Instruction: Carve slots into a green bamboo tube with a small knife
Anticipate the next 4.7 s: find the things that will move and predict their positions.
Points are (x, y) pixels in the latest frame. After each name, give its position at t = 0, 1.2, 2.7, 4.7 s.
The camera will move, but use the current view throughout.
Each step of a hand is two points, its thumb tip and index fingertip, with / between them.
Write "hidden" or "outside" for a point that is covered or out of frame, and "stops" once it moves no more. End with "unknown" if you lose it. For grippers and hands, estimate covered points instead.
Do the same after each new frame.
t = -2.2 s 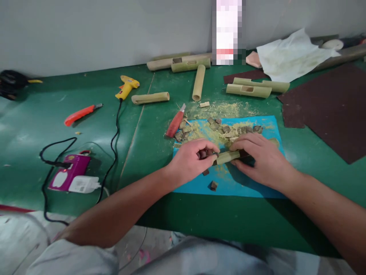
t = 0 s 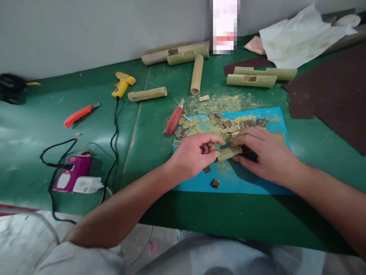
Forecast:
left hand: (217, 153)/(223, 146) (215, 151)/(214, 147) (214, 162)/(218, 157) (215, 161)/(220, 159)

